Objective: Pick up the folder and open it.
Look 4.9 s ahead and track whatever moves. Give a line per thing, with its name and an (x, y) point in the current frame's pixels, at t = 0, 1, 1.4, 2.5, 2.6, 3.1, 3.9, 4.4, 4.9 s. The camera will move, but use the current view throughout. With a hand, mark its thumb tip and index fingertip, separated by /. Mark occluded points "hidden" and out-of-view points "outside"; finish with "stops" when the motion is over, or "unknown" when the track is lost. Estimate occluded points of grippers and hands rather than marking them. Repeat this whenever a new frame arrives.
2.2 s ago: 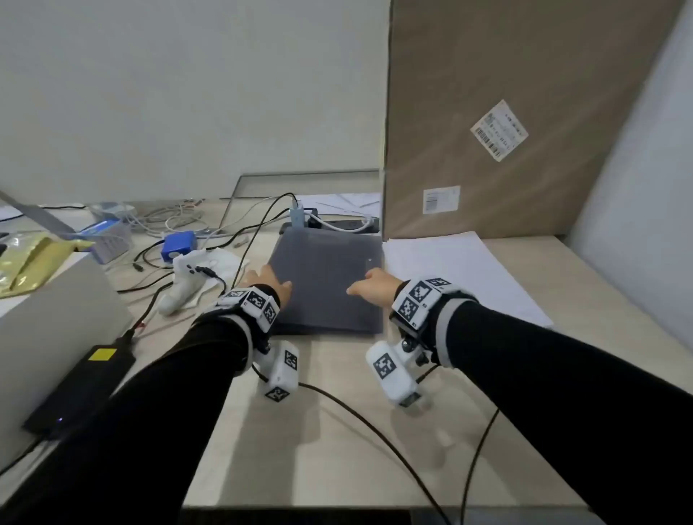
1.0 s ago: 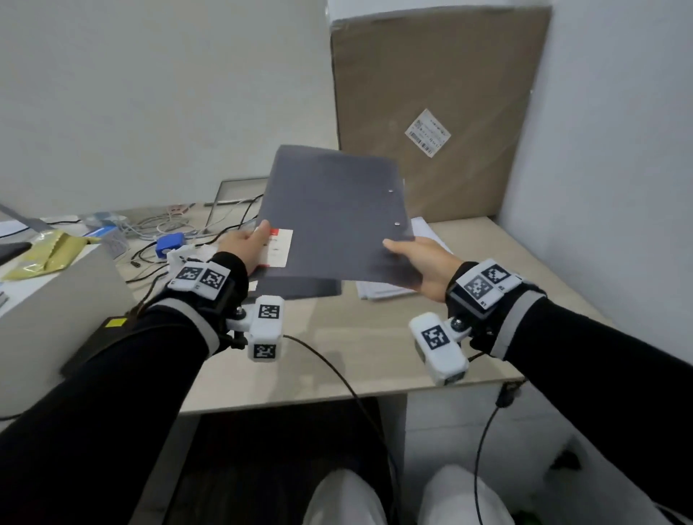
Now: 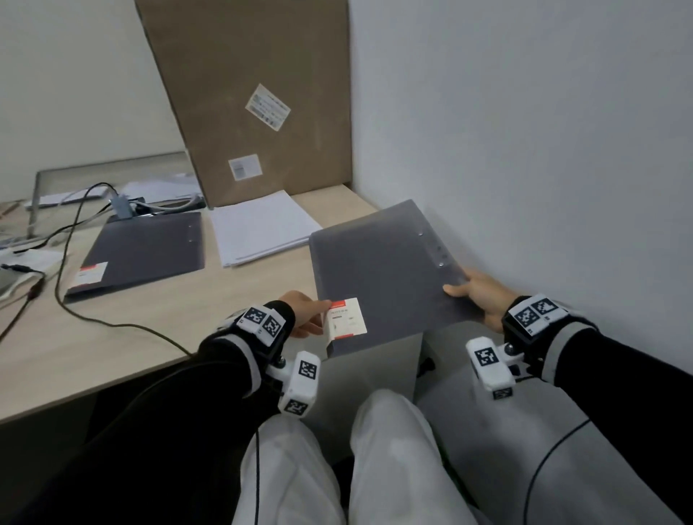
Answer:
gray plastic folder: (388, 276) (382, 269) (297, 267) (330, 303) (330, 304) (325, 311) (334, 321) (337, 317) (330, 332)
left hand: (332, 302)/(324, 318) (327, 252)/(326, 270) (235, 156)/(264, 179) (146, 335)/(142, 328) (145, 337)/(139, 325) (183, 344)/(184, 306) (186, 360)/(189, 317) (178, 290)/(182, 327) (195, 285)/(195, 280)
right hand: (444, 292)/(433, 276) (420, 195)/(397, 184) (250, 200)/(245, 186) (298, 324)/(309, 285) (299, 325)/(309, 284) (268, 330)/(274, 281) (280, 343)/(276, 291) (279, 343)/(275, 292) (249, 338)/(261, 294)

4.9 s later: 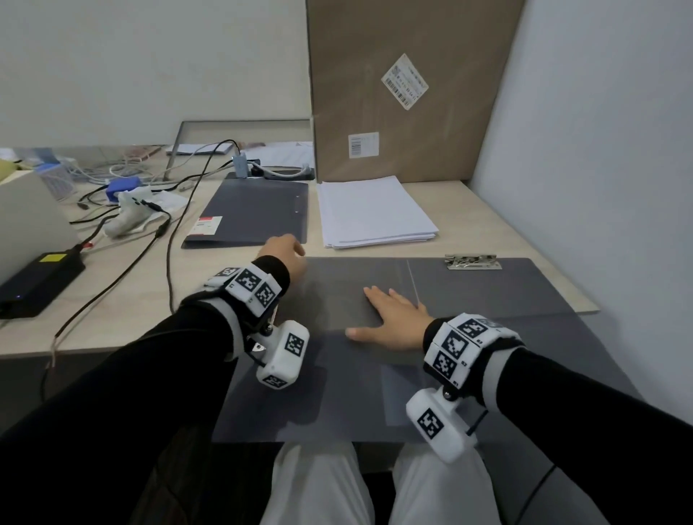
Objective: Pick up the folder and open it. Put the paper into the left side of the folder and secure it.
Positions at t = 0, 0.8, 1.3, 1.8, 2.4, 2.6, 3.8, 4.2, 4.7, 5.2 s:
gray plastic folder: (424, 349) (425, 344) (425, 347) (423, 346) (419, 343) (422, 336) (437, 335) stops
sheaf of plain white paper: (374, 210) (374, 210) (374, 210) (374, 210) (374, 210) (374, 210) (370, 197) (366, 196) stops
left hand: (300, 262)/(300, 256) (409, 298)/(393, 267) (410, 297)/(394, 267) (408, 298)/(393, 268) (408, 298)/(393, 268) (409, 293)/(393, 263) (346, 221)/(332, 213) (351, 217)/(334, 212) (336, 199)/(330, 194) (343, 210)/(334, 212)
right hand: (345, 336)/(362, 288) (433, 289)/(442, 248) (437, 283)/(440, 255) (476, 236)/(470, 242) (501, 277)/(523, 252) (504, 271)/(515, 250) (412, 226)/(416, 223) (404, 233)/(412, 230) (401, 231)/(418, 223) (401, 230)/(419, 221)

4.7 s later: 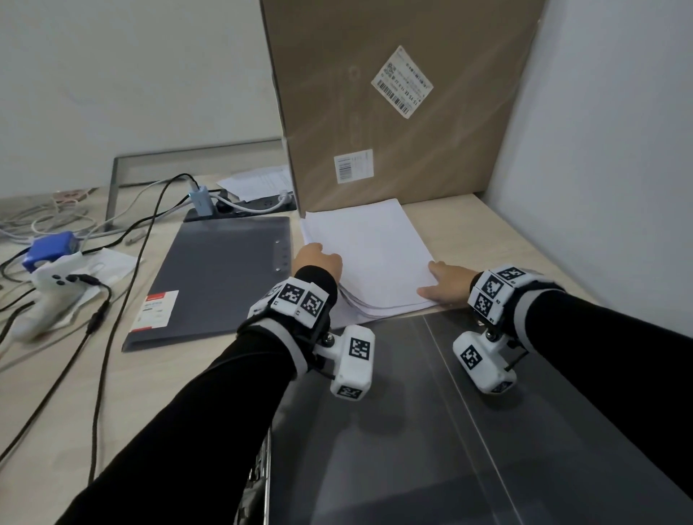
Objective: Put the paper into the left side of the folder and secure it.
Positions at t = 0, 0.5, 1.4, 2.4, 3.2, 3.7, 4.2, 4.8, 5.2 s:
sheaf of plain white paper: (366, 253) (365, 256) (367, 254) (360, 231) (367, 359) (364, 383) (346, 399) (352, 397) (361, 402)
left hand: (329, 258)/(319, 246) (339, 271)/(327, 269) (296, 281)/(307, 261) (309, 269)/(307, 249) (251, 374)/(263, 358) (249, 434)/(261, 402) (274, 445)/(268, 426) (305, 465)/(279, 389) (315, 462)/(293, 393)
right hand: (417, 286)/(435, 267) (417, 285)/(436, 264) (418, 246)/(408, 234) (395, 277)/(384, 260) (413, 388)/(417, 378) (415, 444)/(424, 425) (408, 470)/(419, 462) (413, 466)/(436, 487) (419, 475)/(443, 391)

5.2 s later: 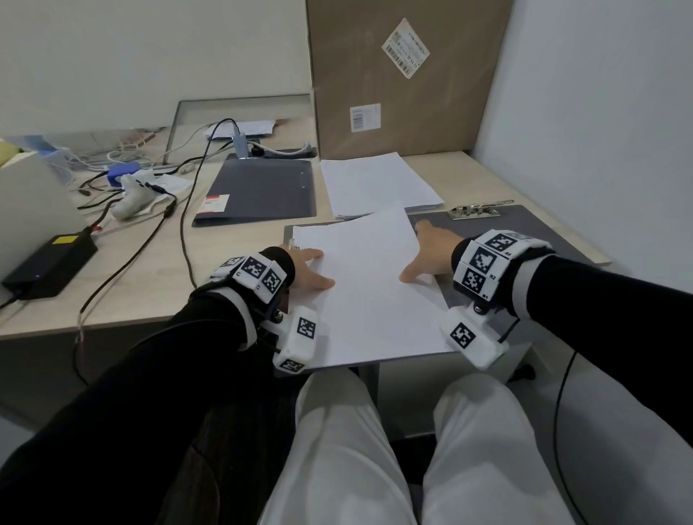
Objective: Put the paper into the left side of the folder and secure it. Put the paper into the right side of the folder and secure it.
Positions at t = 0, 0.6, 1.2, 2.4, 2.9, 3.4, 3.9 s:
sheaf of plain white paper: (363, 287) (357, 293) (354, 294) (358, 298) (369, 312) stops
left hand: (332, 279)/(317, 249) (332, 272)/(308, 237) (286, 254)/(298, 252) (302, 264)/(291, 267) (342, 199)/(339, 195) (358, 197)/(340, 189) (354, 190)/(339, 187)
right hand: (401, 279)/(420, 241) (345, 307)/(351, 249) (345, 306)/(352, 249) (345, 281)/(353, 252) (415, 194)/(424, 183) (411, 185)/(419, 180) (410, 183)/(418, 181)

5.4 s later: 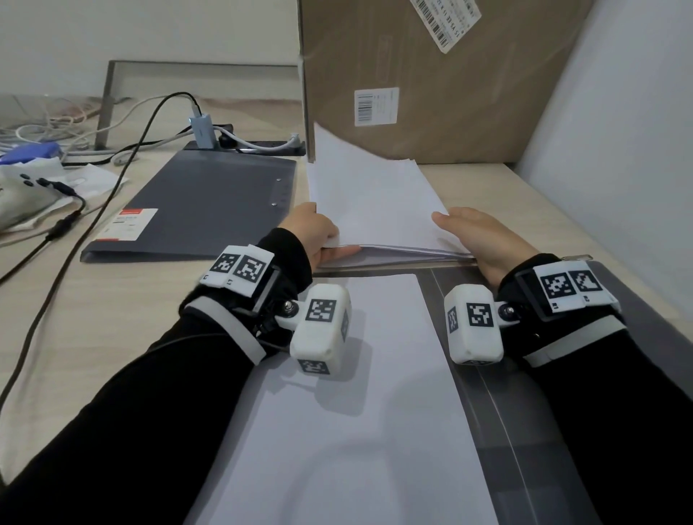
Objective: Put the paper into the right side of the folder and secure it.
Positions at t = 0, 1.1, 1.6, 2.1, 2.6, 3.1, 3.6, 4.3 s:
gray plastic folder: (489, 395) (489, 395) (489, 395) (489, 395) (489, 395) (472, 498) hidden hidden
sheaf of white paper with corner mark: (377, 200) (403, 104) (523, 68) (502, 293) (637, 322) (618, 349) (552, 347) (643, 227)
left hand: (335, 234)/(342, 213) (344, 195)/(345, 192) (351, 173)/(355, 176) (371, 217)/(383, 213) (469, 336)/(465, 308) (455, 417)/(452, 344) (447, 304)/(459, 329) (522, 327)/(540, 311)
right hand: (428, 208)/(441, 211) (429, 191)/(419, 184) (552, 143)/(552, 142) (576, 346)/(565, 340) outside outside (646, 426)/(613, 398) outside/(663, 357)

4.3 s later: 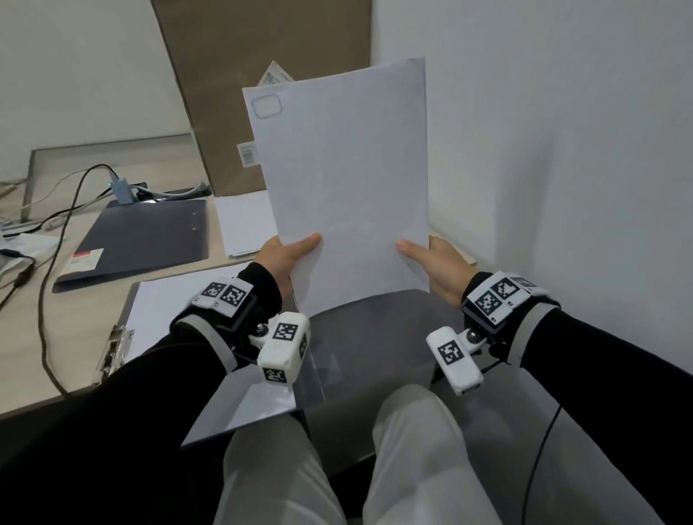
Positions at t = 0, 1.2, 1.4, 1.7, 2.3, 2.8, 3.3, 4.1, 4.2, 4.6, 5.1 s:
sheaf of white paper with corner mark: (346, 186) (381, 296) (390, 312) (391, 300) (391, 292) (389, 299) (389, 291) (372, 297) (371, 298) (369, 306) (371, 313)
left hand: (320, 238)/(325, 229) (327, 282)/(306, 270) (321, 276)/(296, 257) (318, 282)/(295, 264) (313, 275)/(295, 260) (311, 270)/(295, 259) (310, 272)/(297, 261) (315, 282)/(297, 266) (312, 285)/(294, 268) (314, 290)/(295, 264) (318, 288)/(298, 262)
right hand: (396, 244)/(392, 242) (430, 309)/(444, 313) (445, 331)/(454, 330) (455, 328)/(452, 332) (455, 326)/(451, 332) (457, 326)/(451, 332) (450, 322)/(446, 323) (431, 318)/(427, 321) (425, 319)/(422, 323) (423, 323)/(433, 316) (423, 313)/(435, 313)

